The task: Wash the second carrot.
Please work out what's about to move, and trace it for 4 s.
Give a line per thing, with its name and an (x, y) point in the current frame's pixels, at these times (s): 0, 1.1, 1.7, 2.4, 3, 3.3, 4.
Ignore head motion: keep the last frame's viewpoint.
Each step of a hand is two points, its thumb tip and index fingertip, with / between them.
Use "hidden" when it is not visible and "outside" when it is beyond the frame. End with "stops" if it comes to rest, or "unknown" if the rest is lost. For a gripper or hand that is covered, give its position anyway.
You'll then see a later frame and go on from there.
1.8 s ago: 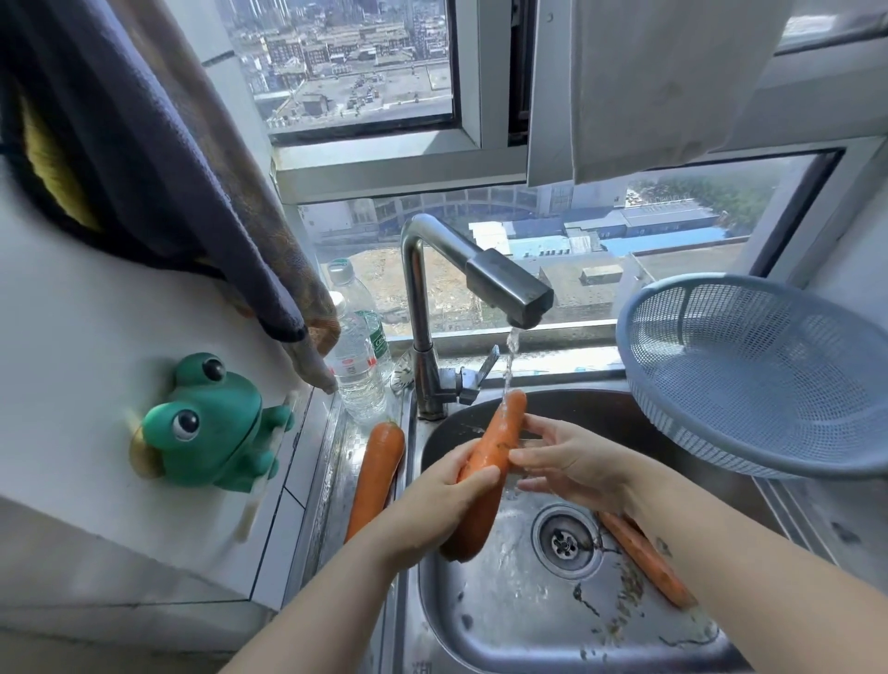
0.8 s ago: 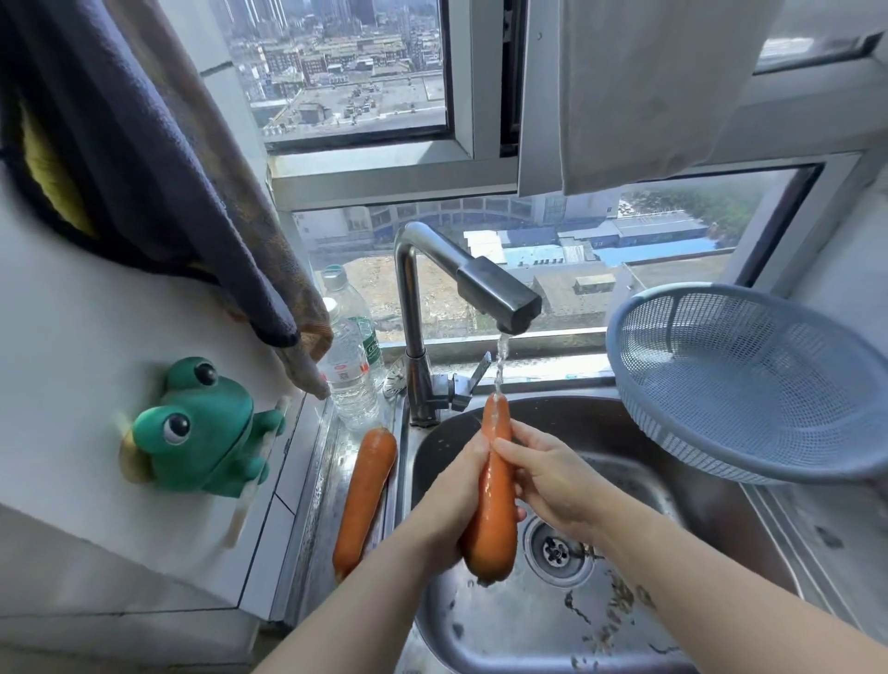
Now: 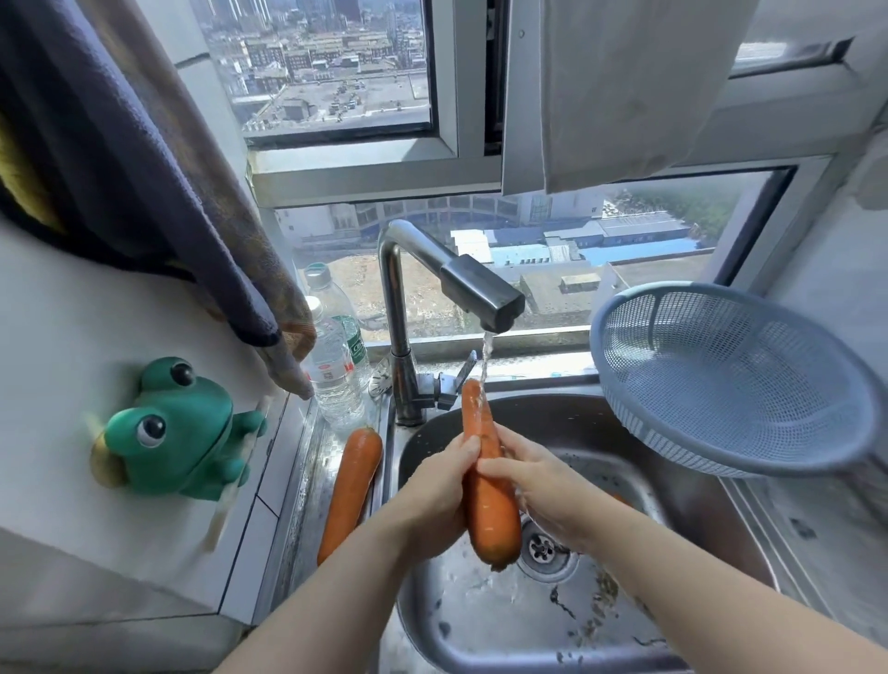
thick orange carrot: (488, 477) (503, 447) (499, 435) (500, 434) (500, 429) (497, 439) (520, 465)
left hand: (479, 435)/(504, 437) (482, 425)/(499, 430) (486, 421)/(503, 422) (488, 418)/(501, 421) (488, 409)/(503, 415) (487, 399)/(496, 416) (483, 408)/(467, 393)
right hand: (471, 467)/(452, 432) (496, 491)/(502, 481) (506, 477)/(518, 463) (508, 471)/(517, 458) (501, 465)/(514, 454) (501, 461)/(513, 436) (522, 512)/(537, 494)

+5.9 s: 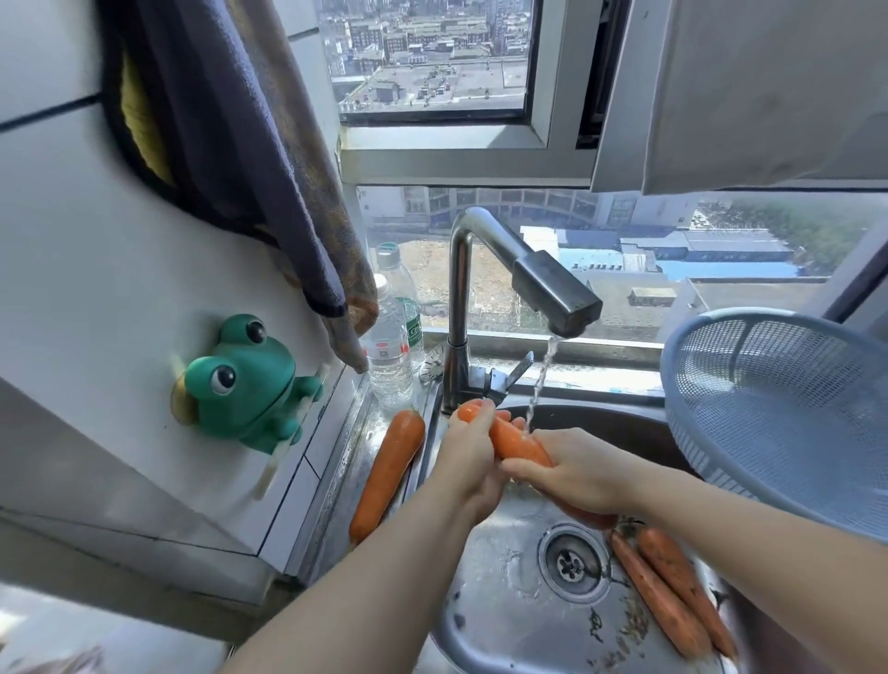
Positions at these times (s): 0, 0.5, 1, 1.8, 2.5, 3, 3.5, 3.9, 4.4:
thick orange carrot: (527, 453) (546, 482) (560, 477) (545, 471) (529, 454) (509, 456) (511, 443) (508, 430) (514, 454)
left hand: (490, 401)/(496, 404) (474, 392)/(512, 408) (511, 409)/(516, 401) (487, 378)/(498, 400) (501, 377)/(510, 391) (477, 358)/(484, 383) (499, 394)/(497, 406) (477, 381)/(499, 394) (509, 398)/(525, 413)

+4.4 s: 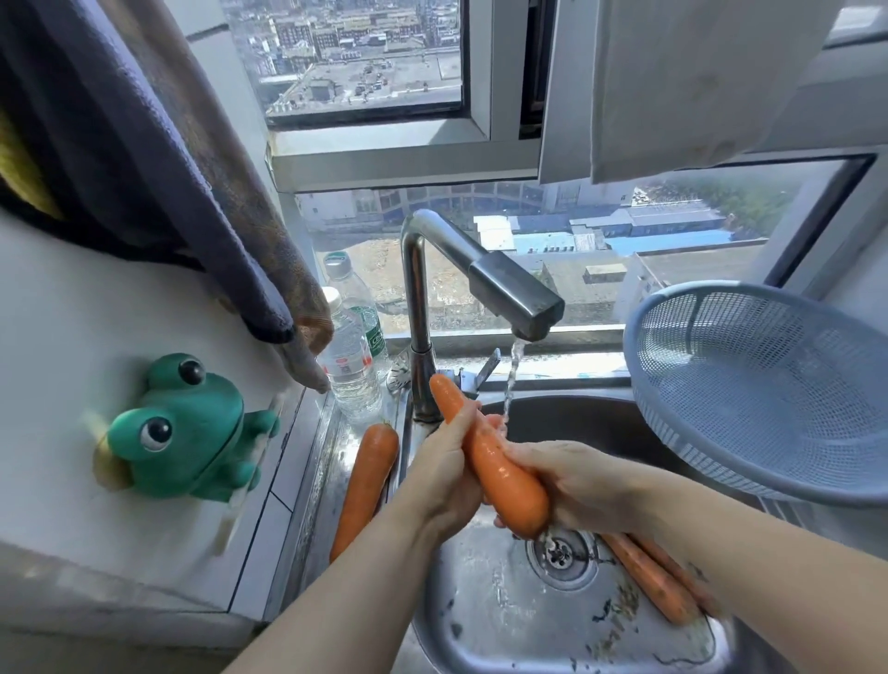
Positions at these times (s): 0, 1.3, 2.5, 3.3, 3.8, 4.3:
left hand: (480, 401)/(498, 414) (477, 390)/(492, 392) (482, 394)/(493, 391) (478, 397)/(498, 399) (482, 396)/(500, 402) (469, 397)/(499, 408)
right hand: (496, 441)/(475, 477) (498, 459)/(471, 454) (486, 418)/(473, 450) (482, 422)/(466, 457) (484, 421)/(465, 447) (493, 420)/(467, 451)

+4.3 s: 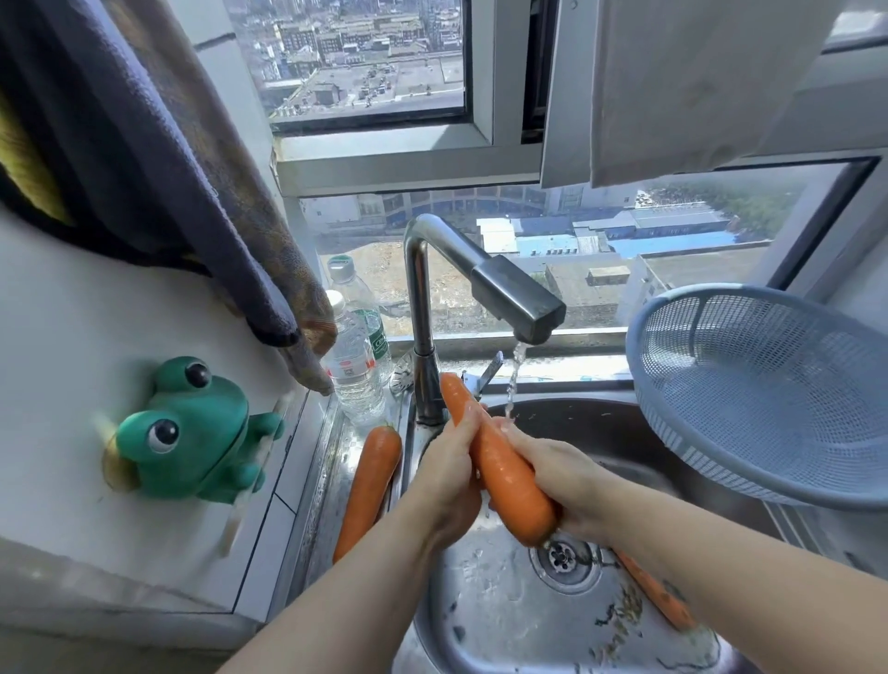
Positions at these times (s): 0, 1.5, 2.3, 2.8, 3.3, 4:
thick orange carrot: (498, 461) (473, 520) (477, 496) (506, 476) (492, 544) (482, 525)
left hand: (471, 400)/(502, 411) (506, 500)/(507, 512) (509, 493)/(504, 491) (534, 481)/(512, 456) (482, 450)/(516, 499) (529, 501)/(513, 481)
right hand: (496, 423)/(470, 454) (491, 440)/(483, 429) (498, 463)/(487, 414) (523, 397)/(504, 403) (503, 439)/(489, 432) (502, 418)/(476, 417)

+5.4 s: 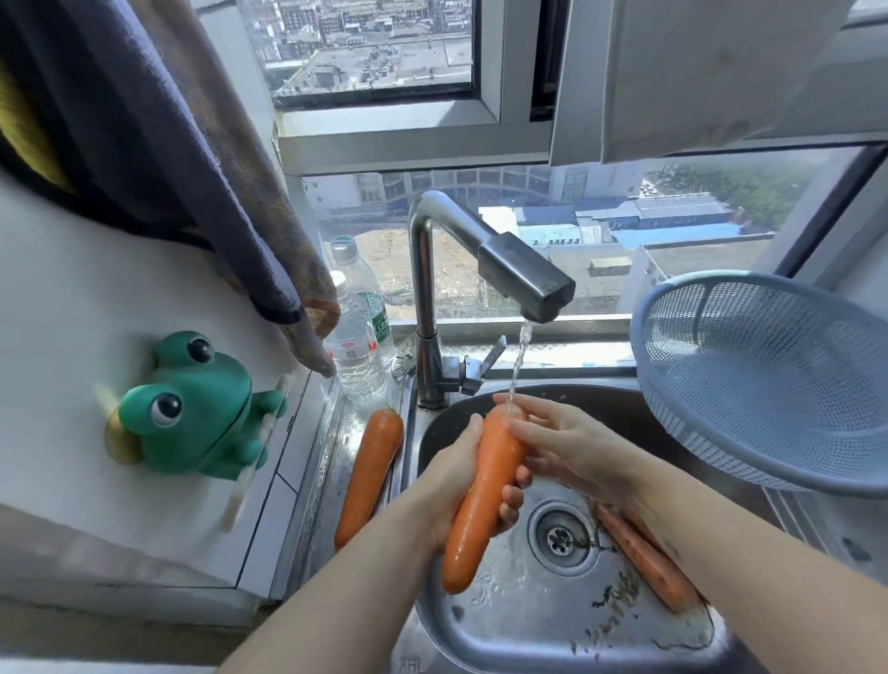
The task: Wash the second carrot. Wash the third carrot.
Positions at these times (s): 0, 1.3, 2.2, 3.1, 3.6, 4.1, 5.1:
thick orange carrot: (484, 496) (518, 486) (500, 514) (335, 448) (335, 490) stops
slender carrot with root tail: (649, 560) (649, 560) (649, 560) (649, 560) (638, 543) (635, 545) (490, 523)
left hand: (483, 409)/(533, 466) (491, 436)/(487, 412) (449, 518)/(453, 500) (354, 491)/(364, 447) (533, 561)/(529, 552) (539, 555)/(536, 543) (524, 514)/(505, 479)
right hand: (501, 426)/(486, 398) (522, 397)/(482, 413) (466, 545)/(478, 495) (400, 547)/(380, 508) (634, 531)/(633, 520) (624, 556)/(616, 516) (473, 472)/(478, 455)

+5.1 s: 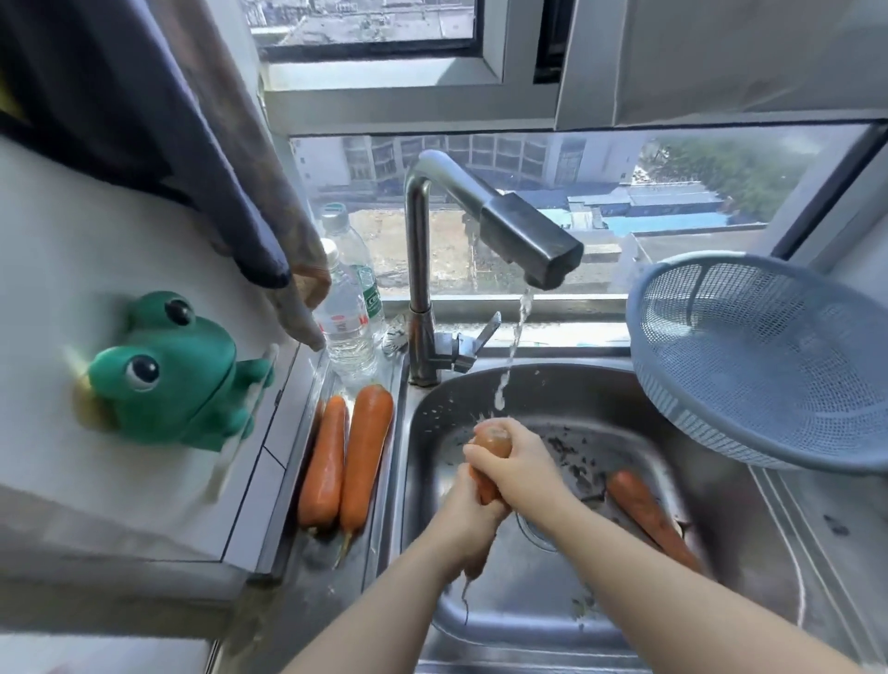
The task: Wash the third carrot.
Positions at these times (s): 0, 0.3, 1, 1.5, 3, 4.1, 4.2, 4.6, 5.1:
slender carrot with root tail: (483, 497) (481, 490) (480, 495) (517, 489) (528, 493) (527, 482) (530, 483) stops
left hand: (516, 489)/(497, 455) (515, 490)/(500, 468) (476, 425)/(508, 468) (502, 432)/(530, 443) (508, 441)/(477, 410) (498, 442)/(484, 415) (499, 447)/(491, 419) (493, 445)/(493, 415) (473, 407)/(489, 398)
right hand: (466, 448)/(471, 430) (474, 417)/(468, 432) (488, 417)/(470, 414) (517, 399)/(492, 399) (518, 525)/(525, 516) (529, 499)/(528, 481) (533, 502)/(530, 485) (539, 501)/(536, 483) (521, 519)/(524, 499)

